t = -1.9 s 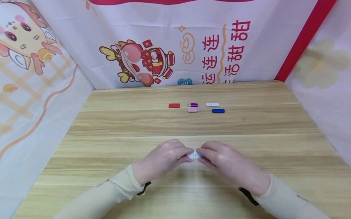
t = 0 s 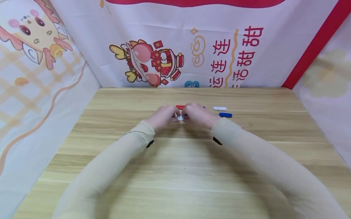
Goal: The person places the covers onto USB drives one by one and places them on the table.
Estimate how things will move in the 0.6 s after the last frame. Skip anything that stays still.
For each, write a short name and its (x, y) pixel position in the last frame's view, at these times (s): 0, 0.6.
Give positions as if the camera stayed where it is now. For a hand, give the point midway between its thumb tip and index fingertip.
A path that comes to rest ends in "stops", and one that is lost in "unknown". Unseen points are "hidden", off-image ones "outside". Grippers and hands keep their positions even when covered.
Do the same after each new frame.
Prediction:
left hand: (177, 120) (175, 112)
right hand: (180, 120) (179, 112)

